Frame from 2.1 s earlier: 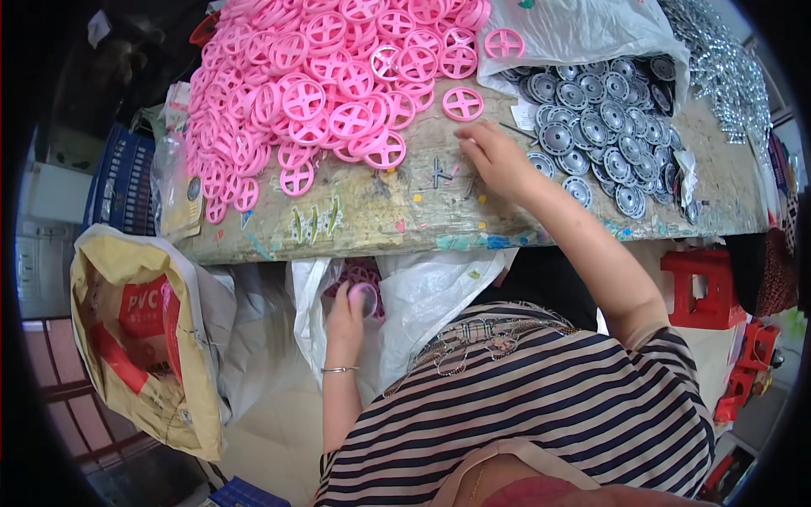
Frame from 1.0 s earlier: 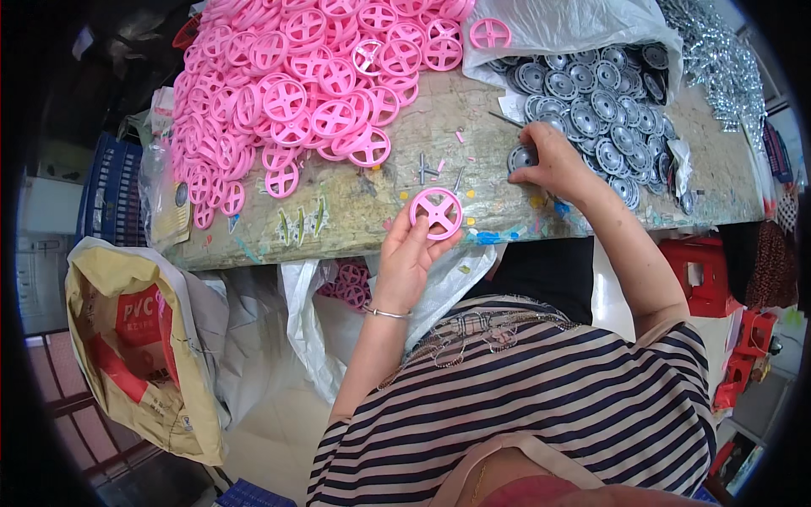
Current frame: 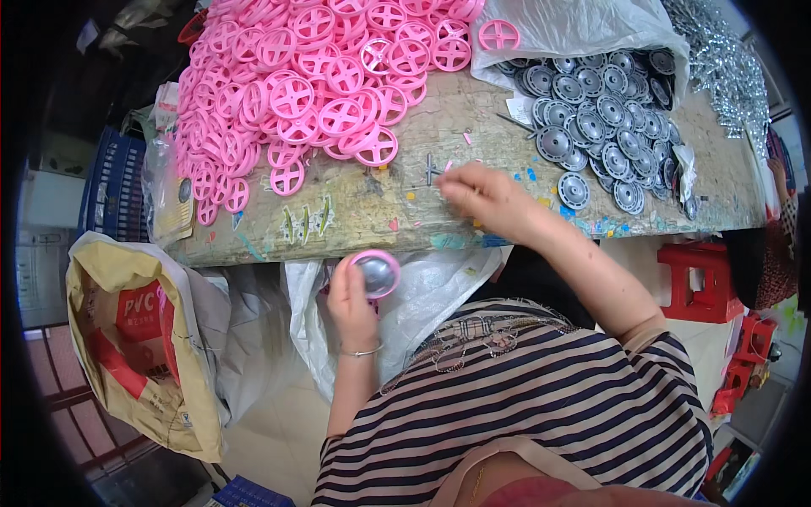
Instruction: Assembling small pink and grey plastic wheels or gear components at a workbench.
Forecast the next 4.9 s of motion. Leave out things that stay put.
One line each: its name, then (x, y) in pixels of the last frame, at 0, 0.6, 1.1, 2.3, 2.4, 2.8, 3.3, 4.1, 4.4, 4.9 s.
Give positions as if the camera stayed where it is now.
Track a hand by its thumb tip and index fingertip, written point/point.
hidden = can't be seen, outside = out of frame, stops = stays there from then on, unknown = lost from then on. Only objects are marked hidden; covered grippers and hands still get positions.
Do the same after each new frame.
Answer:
pink spoked wheel: (360, 109) (357, 111) (467, 143) (456, 216) (460, 218) (448, 238) (366, 312) hidden hidden hidden
grey hub disc: hidden hidden hidden (460, 214) (462, 216) (448, 240) (368, 312) hidden hidden hidden
pink spoked wheel: (375, 146) (382, 166) (396, 200) (396, 200) (396, 200) (396, 200) (398, 200) (436, 233) (441, 220) (447, 239)
grey hub disc: hidden hidden hidden (528, 155) (528, 155) (528, 155) (528, 155) (517, 154) (450, 216) (447, 243)
left hand: (357, 269)/(360, 255) (372, 270)/(373, 256) (425, 218)/(416, 192) (452, 227)/(448, 198) (454, 229)/(450, 197) (439, 246)/(440, 217) (350, 298)/(346, 288) (421, 233)/(432, 217) (432, 229)/(434, 203) (438, 244)/(441, 217)
right hand: (444, 193)/(438, 184) (370, 138)/(366, 116) (478, 136)/(475, 154) (478, 212)/(466, 180) (471, 219)/(460, 187) (454, 239)/(449, 225) (409, 221)/(408, 206) (522, 155)/(531, 135) (463, 217)/(452, 179) (452, 245)/(452, 229)

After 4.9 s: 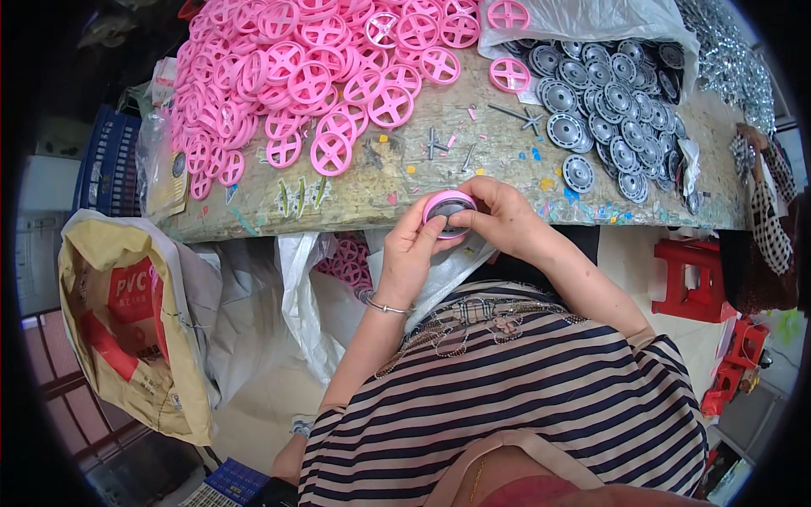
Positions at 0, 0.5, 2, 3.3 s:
pink spoked wheel: (390, 106) (390, 106) (449, 200) (443, 215)
grey hub disc: (578, 174) (578, 174) (578, 174) (443, 208)
left hand: (439, 218)/(443, 192) (437, 217)/(420, 177) (423, 191)/(436, 176) (421, 212)/(439, 192)
right hand: (454, 220)/(454, 205) (445, 220)/(436, 207) (456, 220)/(459, 155) (484, 234)/(444, 203)

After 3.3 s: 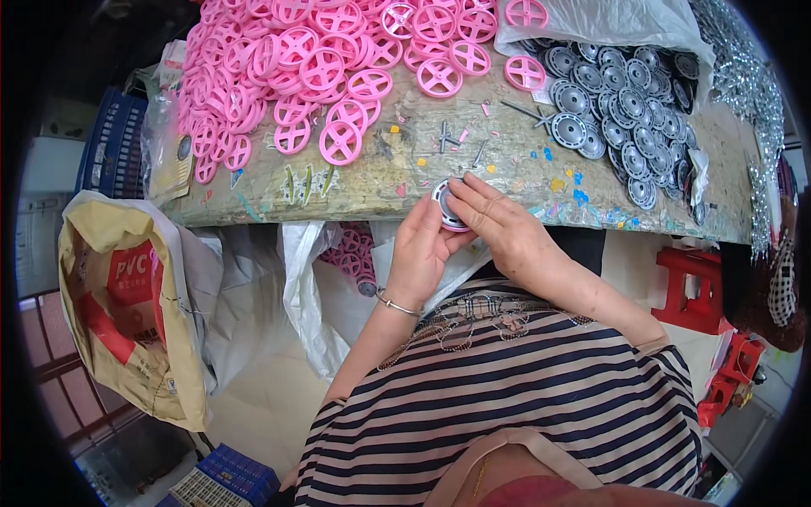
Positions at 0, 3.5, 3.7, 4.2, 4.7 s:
pink spoked wheel: (340, 142) (338, 125) (330, 144) (435, 156) (461, 166)
grey hub disc: (572, 100) (572, 100) (572, 100) (563, 99) (560, 88)
left hand: (431, 205)/(450, 186) (346, 144)/(334, 126) (320, 154)/(325, 144) (406, 158)/(426, 149) (435, 168)/(453, 156)
right hand: (493, 231)/(455, 198) (728, 137)/(717, 101) (588, 96)/(588, 82) (561, 109)/(577, 88) (554, 93)/(561, 76)

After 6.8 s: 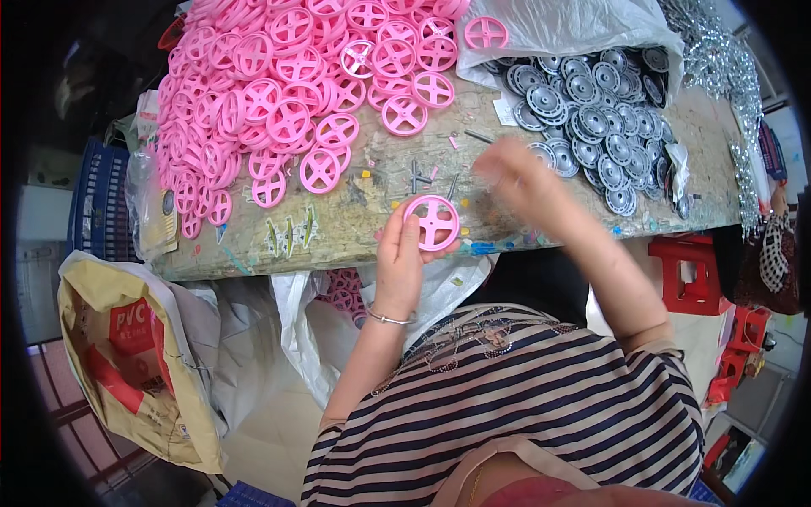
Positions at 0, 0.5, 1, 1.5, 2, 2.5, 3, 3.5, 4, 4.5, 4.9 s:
pink spoked wheel: (431, 223) (423, 219) (426, 222) (340, 294) hidden hidden hidden hidden hidden hidden hidden
grey hub disc: (526, 80) (515, 79) (427, 227) (340, 295) hidden hidden hidden hidden hidden hidden hidden
pink spoked wheel: (404, 114) (404, 114) (404, 114) (402, 117) (400, 230) (413, 216) (421, 216) (425, 235) (342, 300) hidden hidden
grey hub disc: hidden hidden (483, 121) (483, 121) (483, 121) (482, 116) (425, 214) (426, 237) (345, 300) hidden hidden
pink spoked wheel: (433, 89) (433, 89) (433, 89) (433, 89) (433, 89) (433, 89) (433, 89) (433, 89) (430, 96) (445, 102) (405, 239)
left hand: (411, 217)/(422, 198) (407, 220)/(414, 199) (417, 228)/(414, 198) (329, 292)/(328, 277) (373, 227)/(374, 208) (398, 220)/(408, 206) (419, 223)/(415, 197) (412, 234)/(416, 211) (334, 299)/(326, 289) (398, 253)/(401, 235) (399, 228)/(409, 210)
right hand: (488, 172)/(485, 159) (518, 90)/(514, 75) (430, 220)/(424, 200) (409, 148)/(410, 136) (418, 208)/(418, 210) (481, 111)/(480, 95) (435, 194)/(433, 171) (428, 231)/(421, 220) (421, 115)/(426, 89) (455, 106)/(451, 94) (434, 256)/(421, 238)

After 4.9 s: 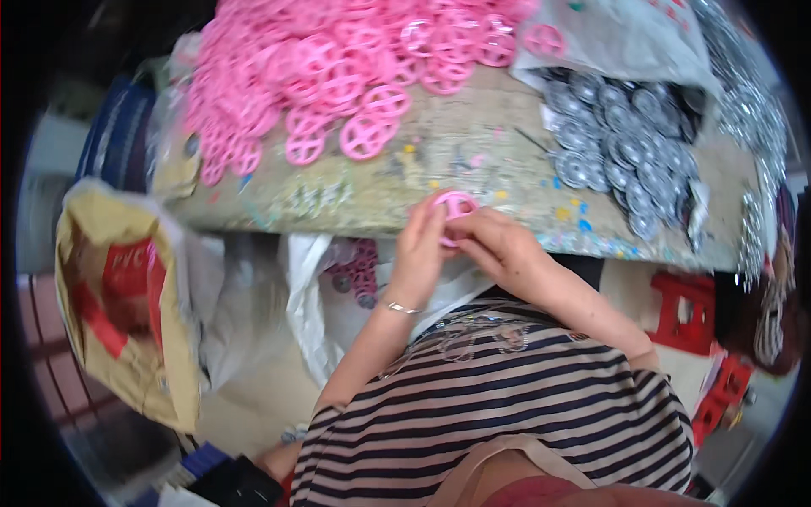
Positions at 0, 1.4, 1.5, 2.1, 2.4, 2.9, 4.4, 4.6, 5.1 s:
pink spoked wheel: (452, 215) (472, 227) (466, 231) hidden hidden hidden hidden hidden hidden
grey hub disc: (573, 169) (466, 227) (460, 232) hidden hidden hidden hidden hidden hidden
pink spoked wheel: (385, 101) (385, 101) (385, 101) (389, 100) (412, 155) (453, 214) (350, 282) hidden hidden
grey hub disc: (573, 134) (573, 134) (573, 134) (573, 134) (573, 134) (570, 129) (352, 282) hidden hidden
pink spoked wheel: (362, 137) (362, 137) (362, 137) (362, 137) (362, 137) (362, 137) (362, 137) (362, 138) (428, 194)
left hand: (436, 208)/(447, 193) (457, 229)/(458, 201) (448, 234)/(450, 207) (365, 275)/(349, 258) (393, 218)/(387, 196) (442, 216)/(453, 204) (355, 288)/(336, 265) (369, 279)/(359, 260) (422, 201)/(427, 182)
right hand: (467, 241)/(459, 221) (471, 227)/(470, 212) (463, 231)/(464, 220) (409, 116)/(402, 97) (433, 156)/(432, 163) (569, 136)/(582, 115) (384, 180)/(381, 150) (366, 159)/(358, 126) (467, 183)/(467, 139)

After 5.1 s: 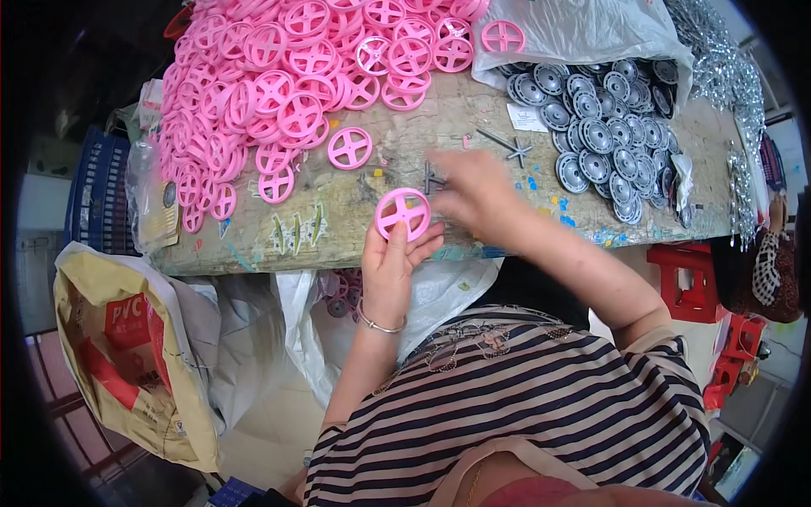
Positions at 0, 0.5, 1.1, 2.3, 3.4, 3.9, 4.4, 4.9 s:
pink spoked wheel: (403, 215) (421, 226) (428, 235) (445, 248) hidden hidden hidden hidden
grey hub disc: hidden (533, 90) (506, 114) (449, 246) hidden hidden hidden hidden
pink spoked wheel: (350, 147) (350, 147) (350, 147) (350, 147) (362, 145) (396, 213) (414, 210) (426, 233)
grey hub disc: hidden hidden hidden (510, 114) (510, 114) (501, 118) (444, 176) (427, 232)
left hand: (399, 223)/(402, 202) (402, 224)/(419, 211) (403, 232)/(423, 218) (433, 255)/(436, 223) (366, 287)/(362, 269) (375, 216)/(396, 205) (412, 216)/(410, 195) (419, 237)/(417, 210)
right hand: (442, 198)/(436, 153) (525, 92)/(527, 76) (507, 133)/(509, 98) (444, 250)/(442, 226) (361, 166)/(361, 142) (474, 137)/(474, 123) (454, 174)/(443, 144) (433, 232)/(427, 213)

